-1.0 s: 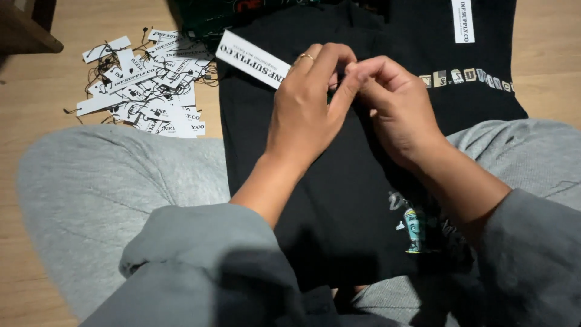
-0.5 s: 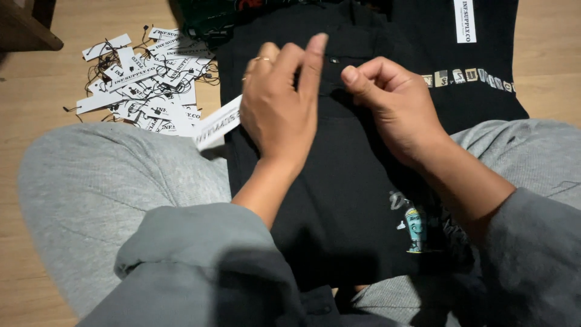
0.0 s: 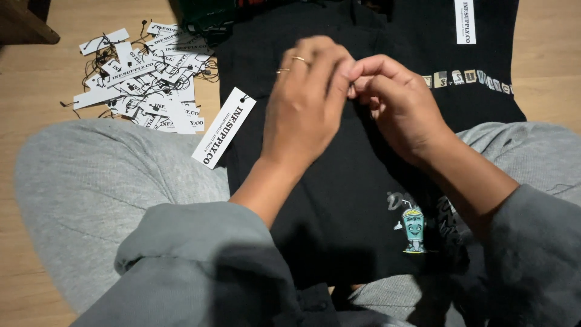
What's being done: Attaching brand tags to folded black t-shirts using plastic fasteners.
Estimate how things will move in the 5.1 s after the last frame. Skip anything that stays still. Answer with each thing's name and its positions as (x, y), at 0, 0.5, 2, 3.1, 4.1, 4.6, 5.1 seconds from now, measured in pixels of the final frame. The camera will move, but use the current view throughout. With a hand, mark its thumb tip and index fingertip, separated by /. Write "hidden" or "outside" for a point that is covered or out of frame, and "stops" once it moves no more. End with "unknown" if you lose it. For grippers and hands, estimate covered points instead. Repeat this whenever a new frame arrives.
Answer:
white brand tag with black string fastener: (223, 128) (228, 123) (221, 129) (224, 123) (223, 116) stops
left hand: (344, 63)/(342, 58) (354, 76)/(347, 77) (297, 47)/(299, 56) (322, 49)/(310, 58) (317, 44)/(312, 50) (320, 49)/(316, 52) (321, 49)/(317, 52)
right hand: (357, 86)/(349, 77) (360, 74)/(363, 65) (354, 70)/(358, 62) (337, 53)/(338, 43) (339, 50)/(338, 37) (338, 55)/(338, 50) (338, 56)/(338, 49)

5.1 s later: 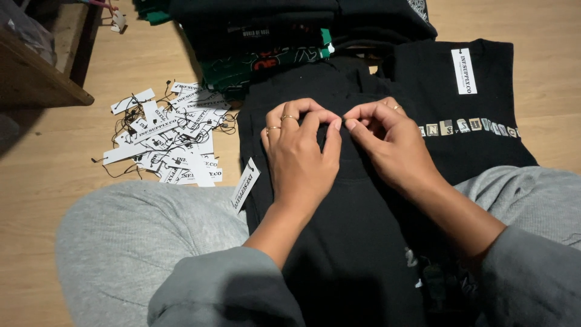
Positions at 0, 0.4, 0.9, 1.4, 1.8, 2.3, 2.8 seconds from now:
left hand: (334, 126)/(331, 127) (339, 125)/(337, 126) (345, 123)/(343, 123) (337, 119)/(336, 120) (338, 121)/(335, 123) (339, 122)/(341, 118) (343, 123)/(339, 118)
right hand: (350, 125)/(349, 118) (352, 126)/(350, 113) (363, 120)/(355, 109) (349, 122)/(349, 112) stops

